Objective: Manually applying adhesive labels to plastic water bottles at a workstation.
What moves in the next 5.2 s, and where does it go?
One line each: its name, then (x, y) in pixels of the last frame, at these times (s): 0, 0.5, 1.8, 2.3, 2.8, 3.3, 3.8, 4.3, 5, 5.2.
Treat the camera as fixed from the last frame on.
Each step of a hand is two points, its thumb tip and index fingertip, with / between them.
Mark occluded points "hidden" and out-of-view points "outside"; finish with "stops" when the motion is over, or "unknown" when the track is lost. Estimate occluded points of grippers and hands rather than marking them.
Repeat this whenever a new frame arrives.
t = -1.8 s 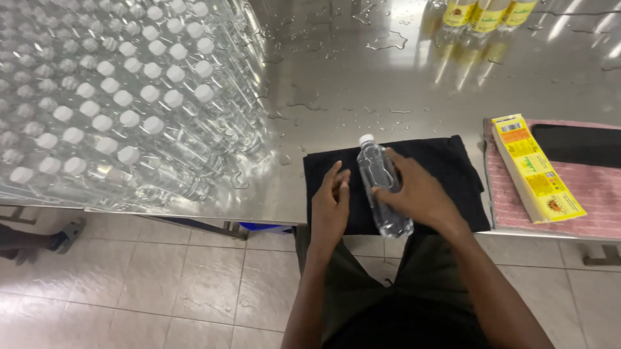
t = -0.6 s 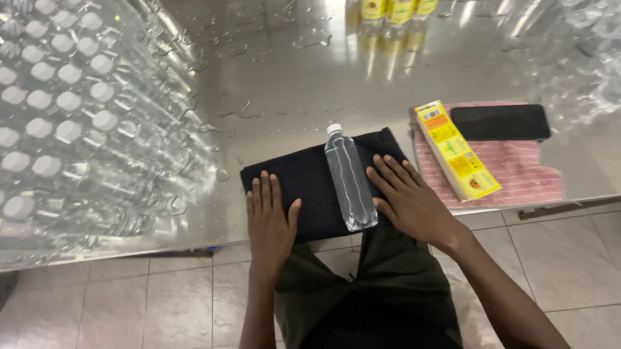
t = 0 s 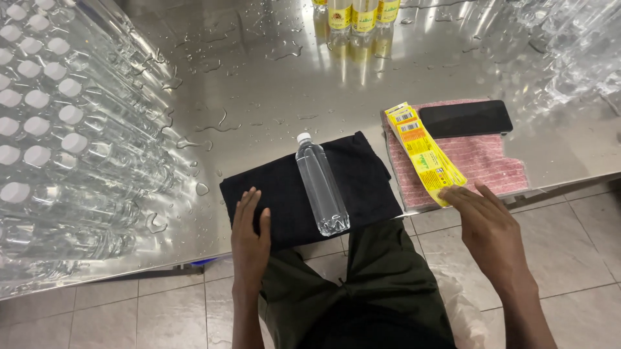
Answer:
yellow adhesive label: (428, 161) (416, 277) (383, 237) (382, 265) (386, 265) (378, 287) (376, 281) (376, 298) (319, 291) (311, 271)
white label backing paper: hidden (415, 280) (364, 239) (371, 307) (365, 314) (350, 325) (270, 279) hidden hidden hidden
left hand: (267, 211)/(259, 191) (388, 263)/(385, 231) (337, 246)/(326, 234) (371, 259)/(355, 248) (349, 271)/(341, 263) (355, 343)/(360, 294) (243, 287)/(251, 274) (198, 266)/(196, 263) (307, 331)/(287, 305) (290, 312)/(274, 281)
right hand: (467, 206)/(443, 195) (412, 247)/(414, 219) (426, 237)/(427, 234) (416, 262)/(414, 245) (416, 264)/(420, 261) (365, 320)/(368, 316) (409, 268)/(406, 259) (416, 298)/(397, 287) outside/(305, 328) (343, 343)/(328, 323)

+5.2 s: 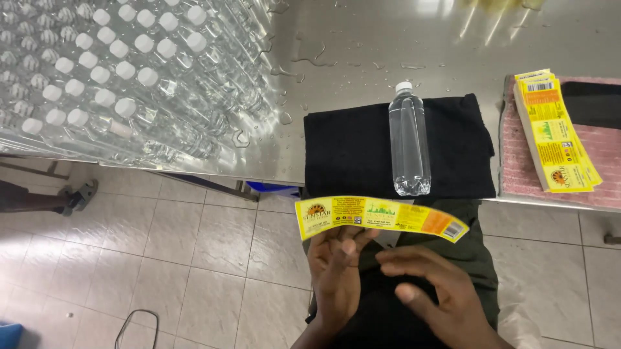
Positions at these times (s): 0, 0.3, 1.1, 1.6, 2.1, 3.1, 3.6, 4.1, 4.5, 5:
clear plastic water bottle: (408, 141) (408, 141) (408, 141) (408, 141) (408, 141) (378, 155) (365, 162) (364, 163) (421, 151) (461, 191)
yellow adhesive label: (381, 214) (415, 203) (416, 156) (416, 158) (416, 159) (421, 190) (413, 154) (393, 195) (361, 162) (392, 159)
left hand: (353, 243)/(342, 213) (384, 213)/(380, 201) (394, 155)/(384, 145) (394, 158)/(384, 147) (394, 158)/(384, 147) (384, 176)/(357, 115) (381, 173)/(345, 138) (381, 184)/(338, 132) (434, 191)/(401, 119) (405, 200)/(396, 182)
right hand: (396, 288)/(384, 267) (429, 222)/(436, 219) (432, 167)/(443, 152) (432, 171)/(443, 154) (432, 173)/(442, 156) (420, 214)/(437, 158) (378, 206)/(415, 160) (387, 201)/(390, 139) (407, 183)/(431, 139) (424, 211)/(482, 169)

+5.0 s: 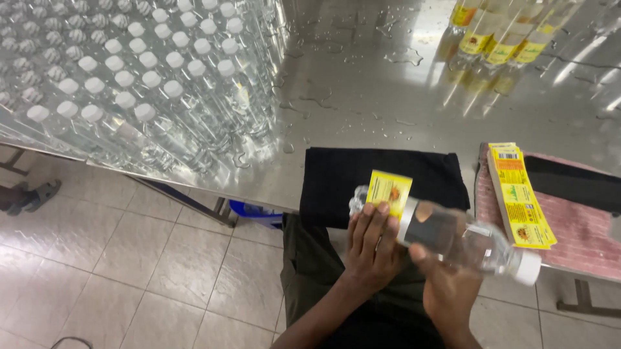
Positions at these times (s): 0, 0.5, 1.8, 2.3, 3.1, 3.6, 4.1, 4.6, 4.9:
clear plastic water bottle: (446, 235) (398, 277) (491, 50) stops
clear plastic water bottle: hidden hidden (244, 93) (244, 93) (406, 169) (383, 182) (371, 185) (426, 188) (435, 189)
folded black cloth: (386, 186) (386, 186) (386, 186) (386, 186) (386, 186) (386, 186) (400, 191) (427, 180) (429, 183)
yellow adhesive label: (389, 199) (382, 229) (485, 60) stops
left hand: (399, 236)/(393, 219) (401, 225)/(377, 222) (378, 179)/(360, 158) (372, 185)/(359, 165) (333, 176)/(323, 161) (328, 177)/(311, 178) (360, 169)/(355, 165) (463, 177)/(457, 153) (462, 198)/(471, 198)
right hand: (414, 249)/(466, 217) (387, 280)/(409, 260) (422, 53)/(469, 30) (235, 109)/(251, 74) (398, 158)/(415, 146) (408, 164)/(417, 155) (443, 200)/(456, 181) (473, 206)/(466, 195) (493, 211)/(485, 201)

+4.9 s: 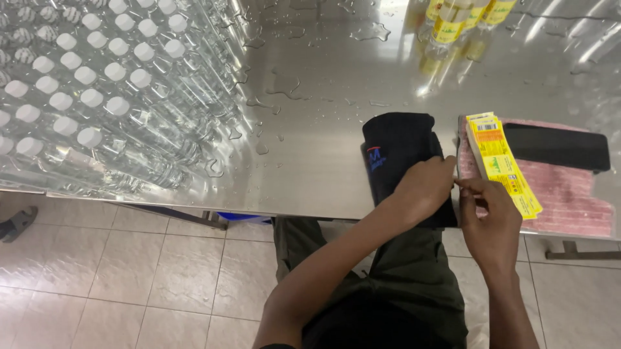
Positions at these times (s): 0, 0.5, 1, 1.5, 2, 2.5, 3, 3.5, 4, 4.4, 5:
clear plastic water bottle: (412, 173) (383, 170) (372, 171) (363, 170) (334, 190) (356, 174) (364, 173) stops
folded black cloth: (406, 167) (402, 169) (397, 175) (395, 170) (367, 186) (373, 179) stops
yellow adhesive label: (501, 167) (501, 167) (501, 167) (501, 167) (501, 167) (501, 167) (501, 167) (501, 167) (510, 180) (444, 291) (409, 250)
white label backing paper: hidden hidden hidden hidden hidden hidden hidden hidden hidden (442, 293) (408, 251)
left hand: (439, 180)/(447, 179) (398, 165)/(404, 156) (389, 158)/(388, 161) (373, 157)/(387, 151) (297, 196)/(276, 174) (323, 187)/(319, 159) (328, 165)/(314, 183) (325, 177)/(310, 159) (327, 217)/(336, 211) (435, 280)/(436, 260) (391, 259)/(390, 253)
right hand: (469, 192)/(460, 182) (390, 178)/(404, 154) (352, 195)/(386, 162) (353, 195)/(371, 166) (336, 232)/(349, 197) (350, 206)/(364, 182) (405, 201)/(408, 178) (426, 230)/(430, 204) (542, 233)/(531, 228) (443, 272)/(467, 239) (400, 265)/(412, 246)

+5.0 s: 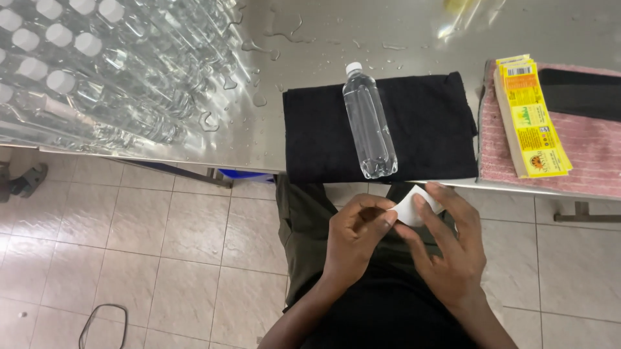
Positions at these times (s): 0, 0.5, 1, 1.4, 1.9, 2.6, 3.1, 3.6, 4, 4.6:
yellow adhesive label: (415, 206) (422, 229) (378, 211) (420, 231) (377, 237) (412, 259) (380, 247) (356, 199) (377, 187) (379, 142)
white label backing paper: (413, 207) (420, 230) (391, 238) (401, 271) hidden hidden hidden hidden hidden hidden
left hand: (394, 214)/(394, 209) (403, 224)/(404, 220) (357, 198)/(355, 182) (381, 230)/(378, 217) (337, 258)/(359, 240) (237, 177)/(234, 172) (325, 282)/(317, 267) (337, 235)/(325, 210) (347, 199)/(339, 184) (356, 142)/(344, 131)
right hand: (403, 220)/(418, 201) (422, 223)/(424, 212) (444, 258)/(438, 238) (441, 234)/(447, 236) (357, 263)/(353, 256) (457, 270)/(451, 259) (418, 273)/(401, 259) (394, 292)/(373, 258) (400, 217)/(411, 220) (396, 137)/(403, 128)

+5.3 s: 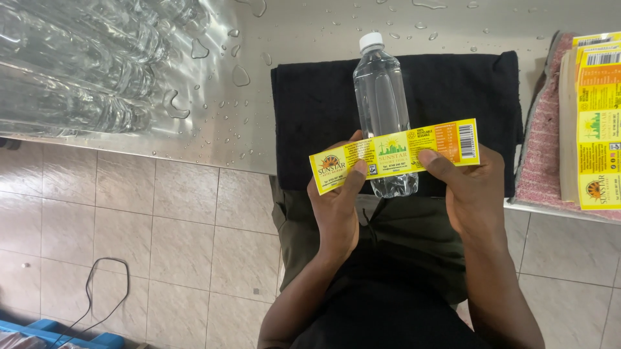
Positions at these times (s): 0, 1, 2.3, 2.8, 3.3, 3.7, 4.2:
clear plastic water bottle: (384, 116) (398, 130) (387, 269) (480, 277) (403, 333) (469, 327) outside
yellow adhesive label: (393, 153) (427, 185) (417, 310) (392, 260) (381, 300) (410, 296) outside
left hand: (366, 167)/(352, 144) (351, 210)/(328, 159) (426, 333)/(410, 265) (404, 303)/(390, 316) (380, 281)/(367, 273) (423, 276)/(415, 246) (382, 152)/(352, 98)
right hand: (422, 155)/(433, 134) (407, 217)/(457, 166) (394, 304)/(425, 234) (439, 319)/(484, 255) outside/(405, 333) outside/(483, 334) outside

